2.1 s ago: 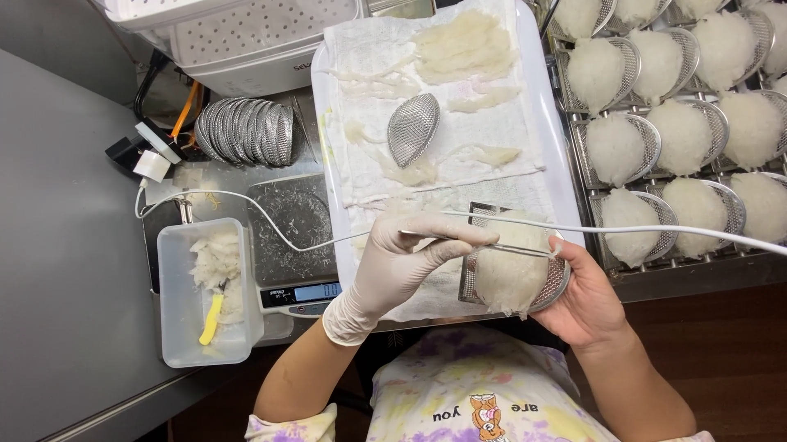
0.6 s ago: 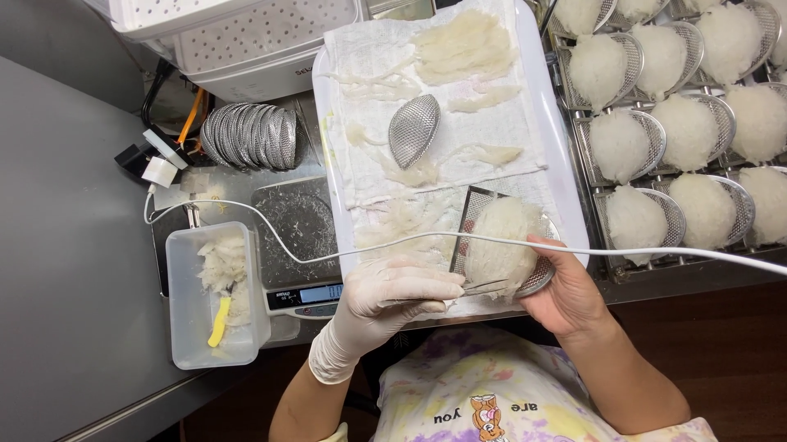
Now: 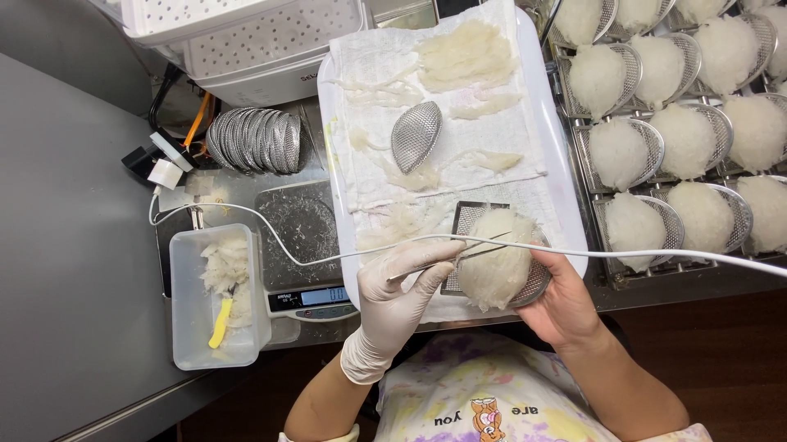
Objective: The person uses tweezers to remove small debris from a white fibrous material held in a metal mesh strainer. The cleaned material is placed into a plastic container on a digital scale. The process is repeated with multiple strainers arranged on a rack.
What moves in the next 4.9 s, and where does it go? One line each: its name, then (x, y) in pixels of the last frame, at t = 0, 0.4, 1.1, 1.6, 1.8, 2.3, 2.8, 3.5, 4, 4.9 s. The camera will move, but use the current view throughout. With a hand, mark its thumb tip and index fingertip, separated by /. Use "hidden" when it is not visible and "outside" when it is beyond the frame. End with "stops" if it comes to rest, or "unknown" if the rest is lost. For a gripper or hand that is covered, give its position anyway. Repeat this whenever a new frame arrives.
metal tweezers: (450, 258) (453, 250) (451, 247) (436, 268) (443, 302) (426, 301) (388, 301) (389, 307) (389, 290) (395, 293)
metal mesh strainer with white fibrous material: (498, 257) (499, 256) (496, 258) (500, 251) (506, 245) (526, 234) (577, 216) (552, 229) (558, 227) (560, 224)
left hand: (461, 266)/(458, 244) (459, 251)/(457, 238) (459, 251)/(458, 240) (447, 273)/(442, 255) (442, 309)/(449, 294) (423, 307)/(430, 294) (392, 306)/(394, 293) (390, 314)/(393, 304) (393, 295)/(394, 283) (396, 302)/(400, 289)
right hand: (531, 240)/(498, 229) (518, 255)/(497, 241) (512, 260)/(497, 244) (517, 257)/(502, 241) (518, 257)/(509, 240) (539, 245)/(533, 212) (605, 222)/(590, 187) (577, 236)/(578, 192) (585, 234)/(581, 193) (590, 231)/(580, 193)

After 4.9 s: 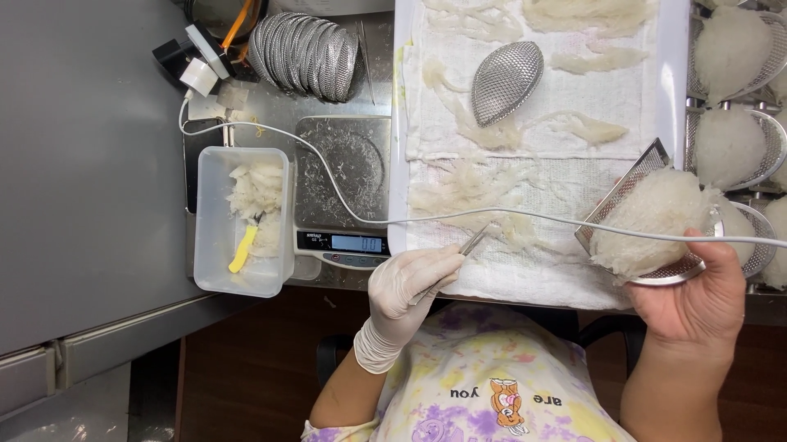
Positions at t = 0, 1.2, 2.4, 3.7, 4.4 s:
metal tweezers: (451, 262) (365, 269) (413, 308) (453, 318) (607, 309)
metal mesh strainer with white fibrous material: (651, 220) (636, 219) (646, 222) (601, 224) (591, 226)
left hand: (450, 272)/(459, 259) (353, 274)/(367, 260) (391, 333)/(408, 312) (459, 330)/(463, 309) (605, 321)/(622, 301)
right hand: (691, 236)/(686, 188) (667, 229)/(665, 185) (681, 235)/(677, 185) (657, 226)/(625, 184) (646, 235)/(600, 200)

